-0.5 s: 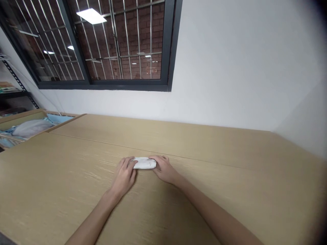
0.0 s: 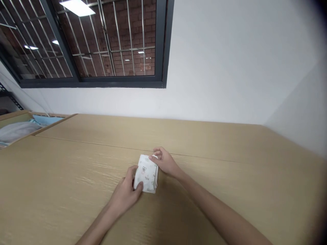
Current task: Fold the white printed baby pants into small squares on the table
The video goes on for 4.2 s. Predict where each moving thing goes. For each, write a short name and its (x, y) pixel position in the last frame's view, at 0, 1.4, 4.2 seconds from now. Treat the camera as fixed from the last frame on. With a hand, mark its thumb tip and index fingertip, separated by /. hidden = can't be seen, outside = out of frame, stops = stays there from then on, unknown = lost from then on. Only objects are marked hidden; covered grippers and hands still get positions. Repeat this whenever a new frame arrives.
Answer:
white printed baby pants: (147, 174) (144, 172) outside
left hand: (141, 181)/(139, 168) (154, 196)/(158, 185) (2, 232)/(16, 220)
right hand: (150, 156)/(153, 151) (148, 168)/(142, 156) (132, 180)/(135, 171)

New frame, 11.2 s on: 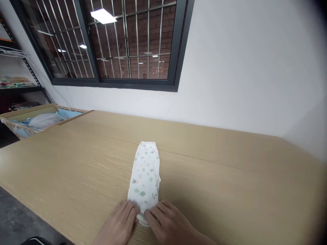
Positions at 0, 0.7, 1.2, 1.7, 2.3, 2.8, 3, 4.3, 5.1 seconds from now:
white printed baby pants: (145, 180) (146, 192) (147, 177) (148, 170) (150, 168) (148, 166) (146, 165) (148, 165) (148, 157)
right hand: (152, 220)/(149, 222) (154, 236)/outside (160, 173)/(153, 172) (155, 150)/(152, 149) (150, 151)/(147, 145) (134, 193)/(124, 185) (136, 181)/(129, 172) (160, 182)/(153, 173) (157, 152)/(158, 147)

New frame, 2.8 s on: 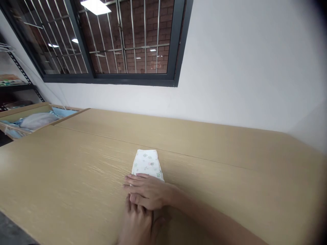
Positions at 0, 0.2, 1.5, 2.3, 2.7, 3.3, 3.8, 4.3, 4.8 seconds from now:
white printed baby pants: (147, 169) (146, 167) (148, 167) (147, 158) stops
left hand: (156, 216)/(149, 197) (155, 216)/(149, 192) (137, 176)/(139, 177) (138, 153)/(136, 149) (152, 163)/(147, 150) (148, 166)/(139, 151) stops
right hand: (132, 200)/(120, 191) (134, 186)/(126, 176) (160, 186)/(153, 177) (157, 152)/(157, 147) (147, 163)/(143, 151) (149, 166)/(152, 150) stops

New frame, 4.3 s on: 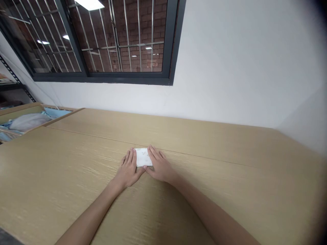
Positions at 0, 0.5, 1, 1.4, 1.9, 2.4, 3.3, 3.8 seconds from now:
white printed baby pants: (144, 157) (143, 157) (144, 155) (148, 155) (149, 160) stops
left hand: (145, 166)/(135, 150) (145, 167)/(135, 151) (143, 164)/(137, 150) (141, 156)/(142, 157) (144, 161)/(139, 154) (150, 173)/(149, 169) (159, 193)/(163, 175) (138, 156)/(136, 163)
right hand: (145, 167)/(147, 148) (145, 167)/(148, 149) (154, 161)/(147, 152) (154, 147)/(153, 145) (154, 152)/(157, 139) (148, 152)/(145, 142) (150, 160)/(143, 152) (158, 149)/(158, 143)

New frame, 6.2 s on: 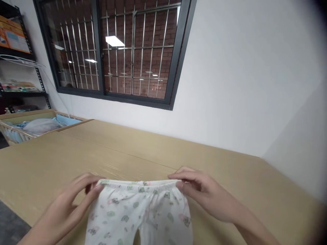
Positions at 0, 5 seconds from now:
white printed baby pants: (140, 211) (142, 193)
left hand: (105, 184)/(106, 176) (127, 222)/(134, 224)
right hand: (175, 181)/(167, 181) (142, 175)/(138, 170)

